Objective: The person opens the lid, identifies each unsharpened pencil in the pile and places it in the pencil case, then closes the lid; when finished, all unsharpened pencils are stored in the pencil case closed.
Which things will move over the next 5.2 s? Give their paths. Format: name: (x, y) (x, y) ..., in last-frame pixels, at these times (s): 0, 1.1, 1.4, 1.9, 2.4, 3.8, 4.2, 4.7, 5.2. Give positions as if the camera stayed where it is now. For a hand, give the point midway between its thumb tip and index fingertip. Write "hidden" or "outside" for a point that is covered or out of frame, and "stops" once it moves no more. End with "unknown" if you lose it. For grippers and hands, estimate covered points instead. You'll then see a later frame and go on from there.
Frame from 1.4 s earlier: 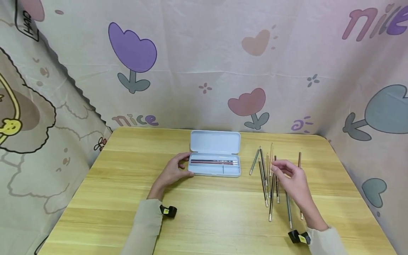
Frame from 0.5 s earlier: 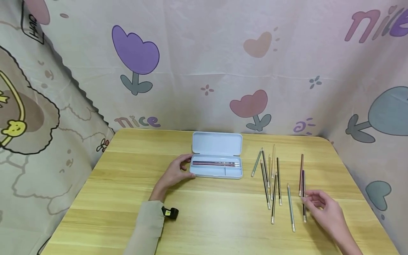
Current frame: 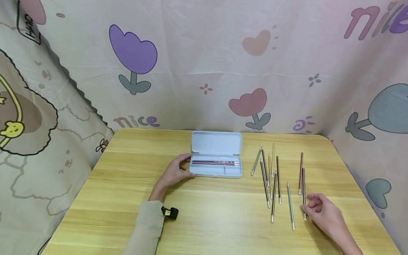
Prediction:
dark blue unsharpened pencil: (304, 194) (311, 183) (305, 174) (292, 173) (276, 171) (237, 152) (231, 152) (221, 158) (216, 158)
right hand: (304, 203) (316, 199) (313, 191) (304, 183) (290, 175) (254, 150) (246, 149) (237, 156) (234, 159)

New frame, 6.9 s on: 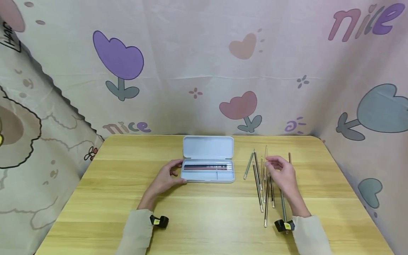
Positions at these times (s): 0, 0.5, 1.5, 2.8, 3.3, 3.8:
black unsharpened pencil: (272, 183) (272, 183) (276, 182) (276, 171) (270, 165) (255, 166)
right hand: (264, 162) (270, 168) (268, 174) (268, 163) (261, 161) (251, 165)

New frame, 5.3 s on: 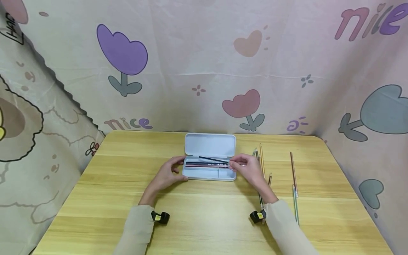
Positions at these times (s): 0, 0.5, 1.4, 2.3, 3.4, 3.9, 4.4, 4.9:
black unsharpened pencil: (222, 161) (218, 158) (210, 159) stops
red unsharpened pencil: (294, 174) (294, 174) (294, 174) (294, 174) (294, 174) (289, 175) (291, 174) (285, 172)
right hand: (227, 163) (227, 157) (229, 160) (230, 160) (274, 169) (294, 180) (296, 189) (296, 190)

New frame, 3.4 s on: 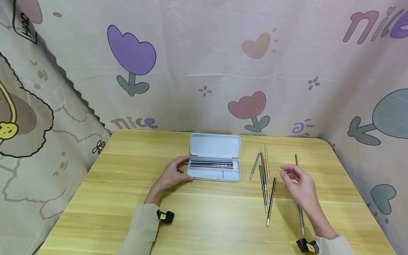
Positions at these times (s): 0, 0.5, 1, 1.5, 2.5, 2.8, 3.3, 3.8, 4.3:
red unsharpened pencil: (296, 161) (298, 177) (299, 176) (293, 174) (292, 170) (294, 167) (282, 158) (262, 159) (244, 159)
right hand: (280, 171) (299, 182) (301, 192) (301, 193) (305, 181) (311, 174) (304, 164) (283, 162) (264, 160)

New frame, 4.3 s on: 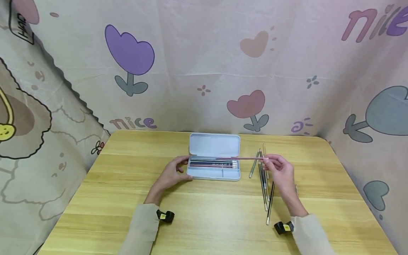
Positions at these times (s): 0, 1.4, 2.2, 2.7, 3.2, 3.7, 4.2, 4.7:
red unsharpened pencil: (243, 158) (214, 163) stops
right hand: (263, 159) (233, 162) (232, 163) (239, 158) (240, 149) (237, 139) (239, 141) (239, 153)

